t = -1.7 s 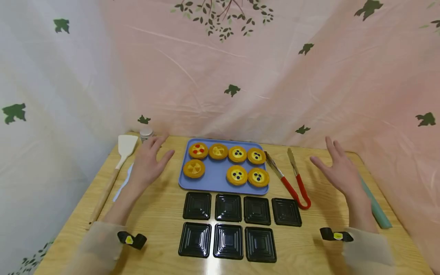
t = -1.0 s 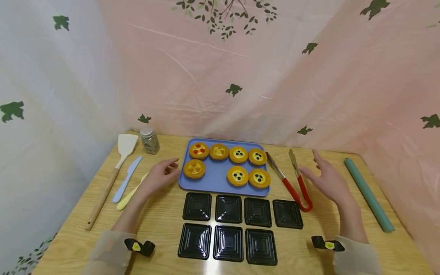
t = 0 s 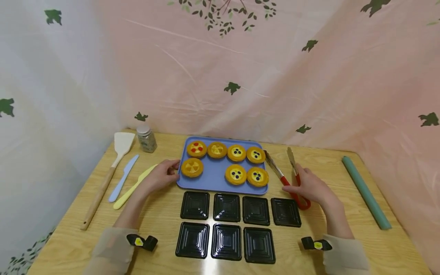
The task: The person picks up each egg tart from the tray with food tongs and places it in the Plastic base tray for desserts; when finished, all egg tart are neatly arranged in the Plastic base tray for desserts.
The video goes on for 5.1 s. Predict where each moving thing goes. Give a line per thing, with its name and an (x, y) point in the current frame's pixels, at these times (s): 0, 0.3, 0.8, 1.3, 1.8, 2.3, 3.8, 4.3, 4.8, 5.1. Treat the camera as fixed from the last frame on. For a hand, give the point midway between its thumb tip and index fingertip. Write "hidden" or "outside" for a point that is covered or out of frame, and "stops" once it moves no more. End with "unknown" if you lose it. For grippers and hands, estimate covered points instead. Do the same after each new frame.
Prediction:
metal tongs with red handles: (289, 179) (290, 178) (289, 178) (289, 177) (296, 174) (303, 168) (242, 141) (228, 139) (222, 140) (222, 140)
right hand: (288, 176) (288, 175) (289, 176) (290, 175) (298, 173) (304, 167) (241, 143) (230, 141) (226, 144) (226, 145)

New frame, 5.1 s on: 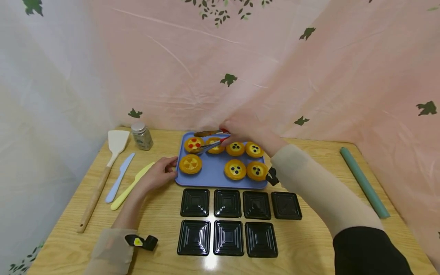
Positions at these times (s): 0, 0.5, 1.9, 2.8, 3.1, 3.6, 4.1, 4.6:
metal tongs with red handles: (220, 136) (220, 138) (224, 132) (243, 170) (243, 178) (237, 187) (235, 193) (233, 196)
egg tart with red strawberry topping: (194, 145) (194, 145) (195, 135) (207, 167) (206, 177) (200, 189) (197, 196) (196, 199)
right hand: (224, 140) (224, 142) (228, 138) (244, 173) (244, 182) (240, 190) (236, 194) (234, 198)

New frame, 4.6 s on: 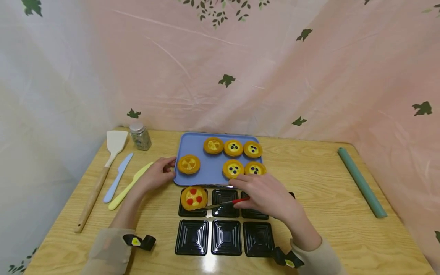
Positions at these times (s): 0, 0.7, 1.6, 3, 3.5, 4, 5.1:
metal tongs with red handles: (231, 196) (231, 196) (231, 196) (232, 190) (240, 162) (243, 144) (241, 144)
right hand: (232, 198) (232, 197) (231, 197) (234, 192) (242, 165) (243, 146) (244, 148)

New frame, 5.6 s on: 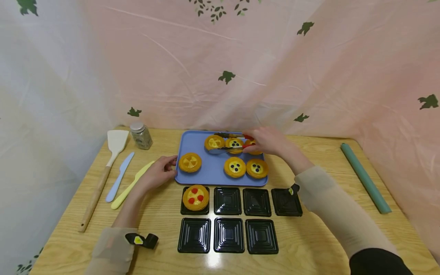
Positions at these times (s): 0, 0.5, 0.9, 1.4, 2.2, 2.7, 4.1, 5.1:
metal tongs with red handles: (241, 142) (241, 143) (241, 142) (241, 142) (244, 148) (257, 172) (260, 191) (260, 192)
egg tart with yellow fruit topping: (214, 144) (215, 144) (214, 144) (214, 144) (215, 144) (227, 170) (228, 195) (228, 196)
right hand: (244, 145) (243, 145) (243, 144) (242, 144) (248, 153) (263, 177) (266, 193) (265, 195)

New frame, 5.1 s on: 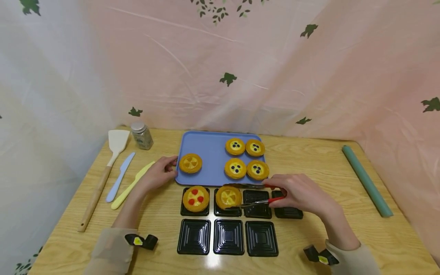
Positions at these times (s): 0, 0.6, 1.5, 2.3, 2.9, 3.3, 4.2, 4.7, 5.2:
metal tongs with red handles: (261, 194) (261, 195) (261, 196) (264, 189) (264, 151) (262, 149) (260, 146) stops
right hand: (266, 196) (265, 197) (266, 198) (269, 191) (270, 157) (268, 151) (265, 149) stops

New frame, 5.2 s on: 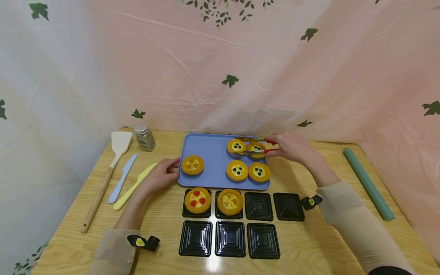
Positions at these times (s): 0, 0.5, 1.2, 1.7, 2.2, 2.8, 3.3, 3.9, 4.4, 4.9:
metal tongs with red handles: (261, 146) (260, 146) (269, 142) (288, 166) (298, 189) (297, 197) stops
egg tart with blueberry topping: (236, 147) (235, 148) (240, 140) (253, 166) (261, 191) (261, 201) stops
right hand: (265, 148) (263, 148) (271, 146) (291, 170) (301, 191) (300, 201) stops

